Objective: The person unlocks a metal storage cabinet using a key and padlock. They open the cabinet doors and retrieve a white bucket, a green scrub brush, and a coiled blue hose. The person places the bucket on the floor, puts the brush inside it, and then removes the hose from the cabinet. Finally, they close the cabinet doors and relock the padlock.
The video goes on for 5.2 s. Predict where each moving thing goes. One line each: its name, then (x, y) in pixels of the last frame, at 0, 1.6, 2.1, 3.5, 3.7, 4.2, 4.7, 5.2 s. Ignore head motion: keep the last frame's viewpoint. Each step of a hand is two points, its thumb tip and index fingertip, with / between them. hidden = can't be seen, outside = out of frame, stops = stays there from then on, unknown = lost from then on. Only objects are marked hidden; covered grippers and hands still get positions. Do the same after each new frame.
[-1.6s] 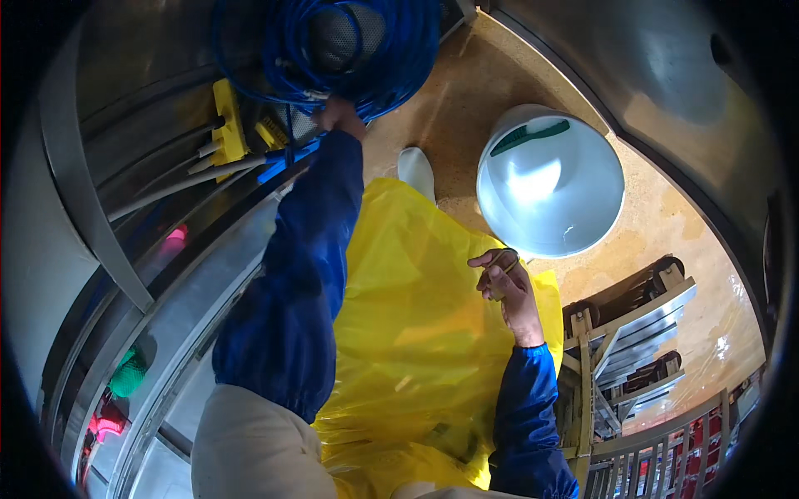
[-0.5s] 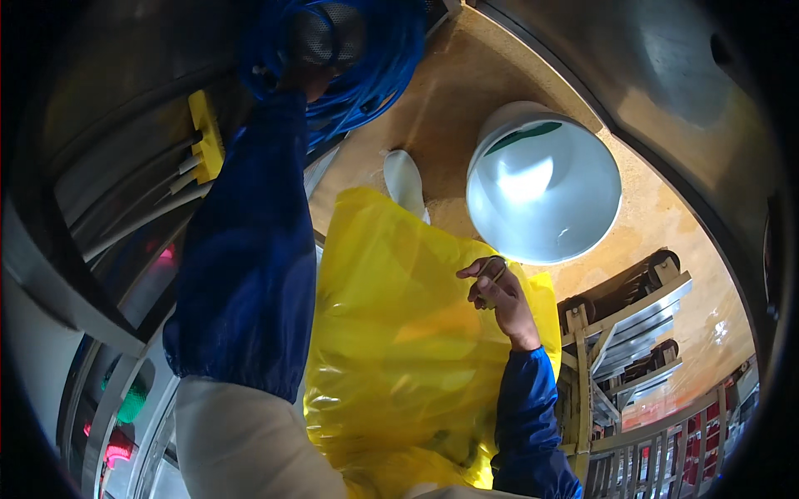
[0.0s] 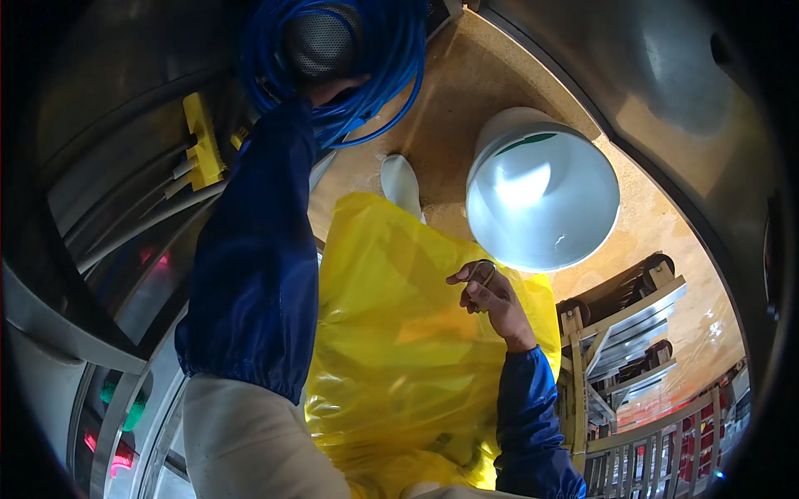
large coil of blue hose: (335, 69) (343, 43) (325, 67) outside outside outside outside outside
metal padlock: (479, 277) (492, 263) (481, 278) (580, 380) (593, 405) (589, 398) (582, 389) (444, 408)
left hand: (367, 76)/(351, 64) outside (160, 3)/outside outside outside outside outside unknown
right hand: (471, 282)/(463, 281) (482, 273)/(480, 278) (474, 279)/(468, 280) (623, 375)/(600, 369) (628, 391)/(604, 384) (630, 427)/(605, 416) (568, 396)/(558, 379) (392, 404)/(408, 379)

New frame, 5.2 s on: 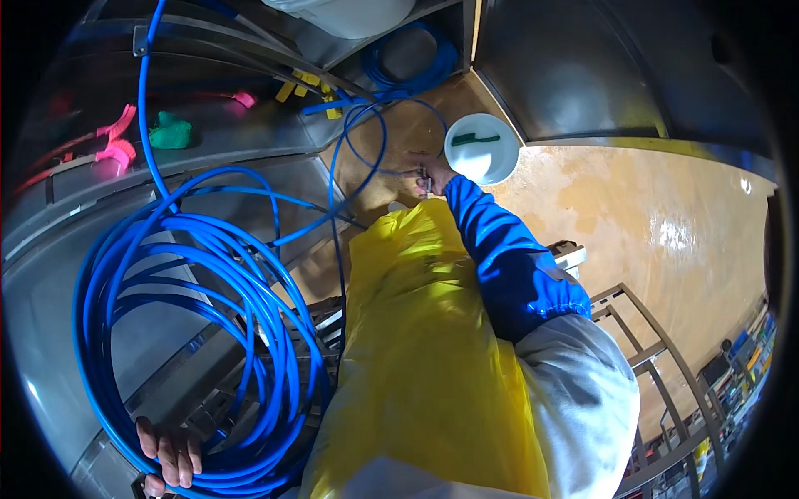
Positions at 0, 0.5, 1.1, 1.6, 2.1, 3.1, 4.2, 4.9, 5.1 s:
large coil of blue hose: (200, 349) (194, 371) (228, 299) (264, 249) (235, 286) (255, 281) (379, 178) (388, 175) (385, 175)
small coil of blue hose: (393, 131) (363, 183) (374, 146) (391, 143) (404, 167) (334, 211) hidden hidden (410, 163)
metal padlock: (426, 181) (416, 178) (399, 173) (322, 300) (340, 270) (389, 192) (398, 216) (429, 205) (423, 208)
left hand: (164, 480)/(147, 445) outside/(156, 468) (175, 362)/(175, 340) (216, 270)/(226, 250) (166, 363)/(166, 311) (201, 291)/(218, 236) (382, 163)/(410, 155) (400, 173)/(408, 157) (408, 174)/(423, 159)
right hand: (411, 146)/(411, 161) (337, 192)/(345, 203) (375, 180)/(384, 174) (324, 298)/(310, 284) (458, 147)/(491, 127) (356, 219)/(361, 209) (374, 214)/(416, 168) (414, 203)/(438, 185) (414, 206)/(433, 191)

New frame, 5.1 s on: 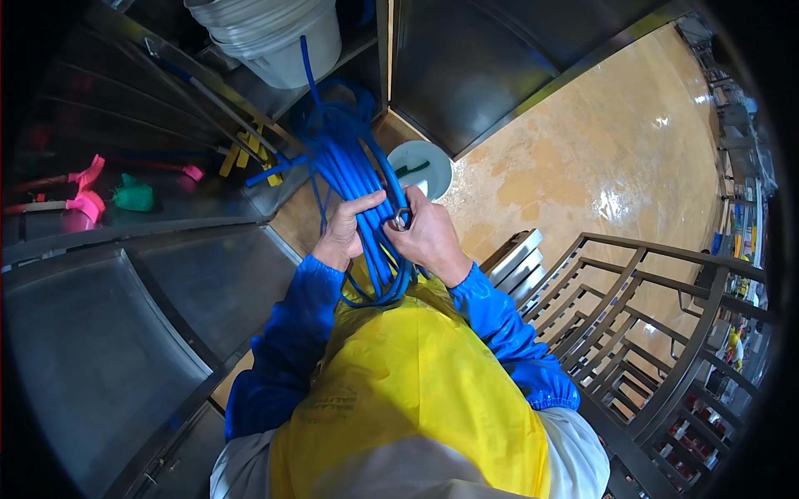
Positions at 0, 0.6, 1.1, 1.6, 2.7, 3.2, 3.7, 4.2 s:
large coil of blue hose: (360, 200) (258, 240) (162, 304) (177, 294) (257, 248) (322, 209) (350, 236) (343, 237)
small coil of blue hose: (387, 175) (411, 185) (448, 186) (478, 179) (483, 254) (483, 163) (436, 159) (368, 172)
metal padlock: (401, 220) (482, 178) (508, 193) (545, 184) (710, 285) (700, 259) (588, 171) (495, 166)
bunch of keys: hidden hidden hidden (513, 205) (647, 239) (610, 209) (552, 179) hidden
left hand: (379, 193)/(387, 180) (144, 286)/(159, 264) (68, 395)/(62, 361) (101, 346)/(101, 315) (227, 273)/(227, 257) (308, 208)/(314, 192) (331, 250)/(341, 226) (328, 269)/(340, 232)
right hand: (393, 219)/(405, 202) (476, 178)/(474, 177) (501, 190)/(500, 190) (531, 170)/(525, 166) (719, 299)/(725, 244) (696, 244)/(679, 189) (563, 144)/(560, 144) (466, 152)/(466, 159)

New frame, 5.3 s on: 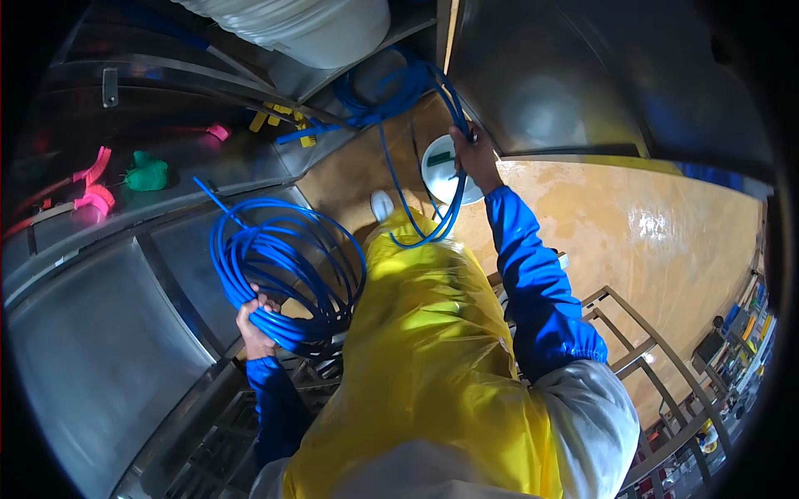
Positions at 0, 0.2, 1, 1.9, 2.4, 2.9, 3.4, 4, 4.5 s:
large coil of blue hose: (285, 274) (284, 277) (280, 238) (290, 228) (302, 236) (358, 274) (328, 314) (309, 311) (309, 282)
small coil of blue hose: (418, 150) (404, 133) (385, 96) (384, 82) stops
metal padlock: (472, 135) (449, 110) hidden (419, 146) (450, 204) (455, 222) (558, 223) (664, 178) (659, 151)
bunch of keys: hidden hidden hidden hidden hidden hidden (534, 246) (616, 189) (624, 183)
steel cabinet door: (599, 87) (599, 87) (599, 87) (599, 87) (599, 87) (599, 87) (599, 87) (607, 95) (595, 39)
left hand: (253, 301)/(254, 287) (255, 303)/(257, 291) (262, 276)/(265, 266) (267, 275)/(274, 261) (292, 294)/(295, 279) (348, 350)/(349, 328) (339, 362)/(335, 332) (344, 329)/(342, 299) (325, 315)/(325, 285)
right hand: (451, 128)/(454, 135) (429, 105)/(434, 107) (403, 50)/(416, 49) (415, 137)/(411, 141) (445, 188)/(442, 197) (463, 207)/(448, 220) (566, 214)/(554, 212) (658, 144)/(666, 142) (658, 135)/(663, 132)

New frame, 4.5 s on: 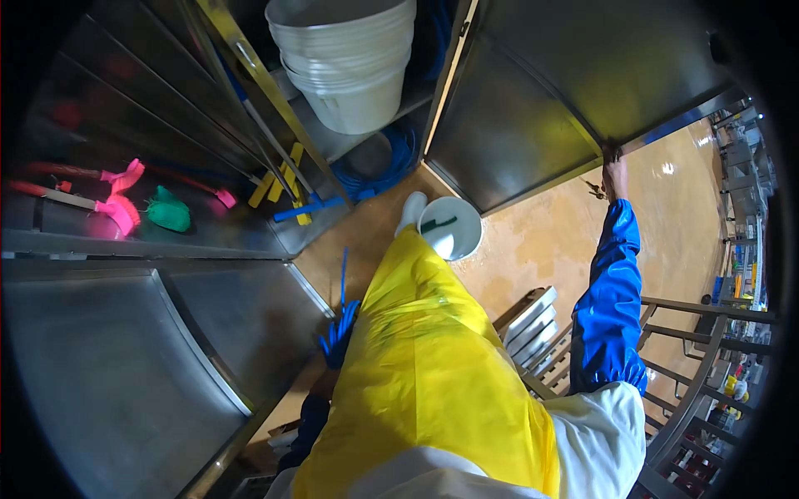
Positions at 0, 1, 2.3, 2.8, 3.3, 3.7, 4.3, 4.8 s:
large coil of blue hose: (340, 334) (323, 412) (321, 360) (341, 297) (342, 260) (372, 248) (370, 255) (382, 204)
metal padlock: (613, 157) (597, 196) (488, 223) (458, 280) (505, 244) (457, 178) (390, 163) (332, 81)
bunch of keys: (595, 190) (582, 214) hidden hidden hidden hidden hidden (297, 152)
steel cabinet door: (556, 94) (544, 123) (380, 5) stops
steel cabinet door: (169, 349) (169, 349) (176, 347) (205, 284) (151, 176) (111, 154) (112, 118) (112, 118)
left hand: (361, 365)/(355, 338) (364, 382)/(349, 355) (319, 382)/(308, 352) (326, 327)/(323, 289) (336, 304)/(339, 255) (348, 286)/(370, 240) (350, 276)/(370, 247) (369, 178)/(364, 162)
right hand: (610, 146)/(613, 144) (584, 178)/(590, 171) (477, 224)/(481, 215) (456, 276)/(456, 289) (496, 253)/(491, 246) (451, 191)/(444, 188) (384, 166)/(387, 164) (357, 63)/(327, 61)

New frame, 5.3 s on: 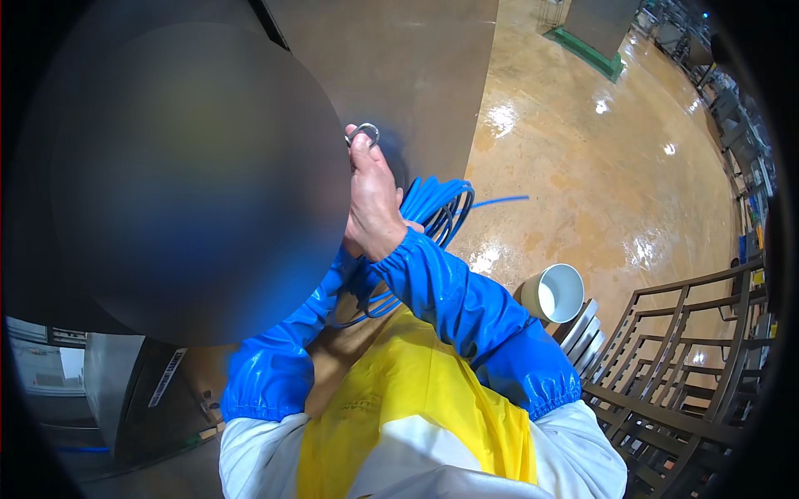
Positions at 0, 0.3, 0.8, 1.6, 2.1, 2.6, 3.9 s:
large coil of blue hose: (424, 225) (428, 212) (422, 216) (429, 213) (416, 254) (365, 336) (376, 337)
metal padlock: (361, 137) (373, 124) (348, 132) (324, 159) (334, 170) (346, 165) (311, 178)
bunch of keys: (334, 198) (327, 193) (316, 185) (296, 227) (320, 261) hidden (451, 293)
left hand: (413, 227)/(404, 194) (414, 222)/(399, 188) (418, 219)/(407, 188) (418, 211)/(404, 191) (402, 262)/(399, 249) (370, 336)/(371, 330) (368, 359)/(373, 349)
right hand: (369, 133)/(351, 129) (376, 126)/(360, 120) (371, 124)/(356, 117) (337, 140)/(322, 153) (322, 178)/(322, 197) (322, 172)/(327, 184) (459, 262)/(455, 258)

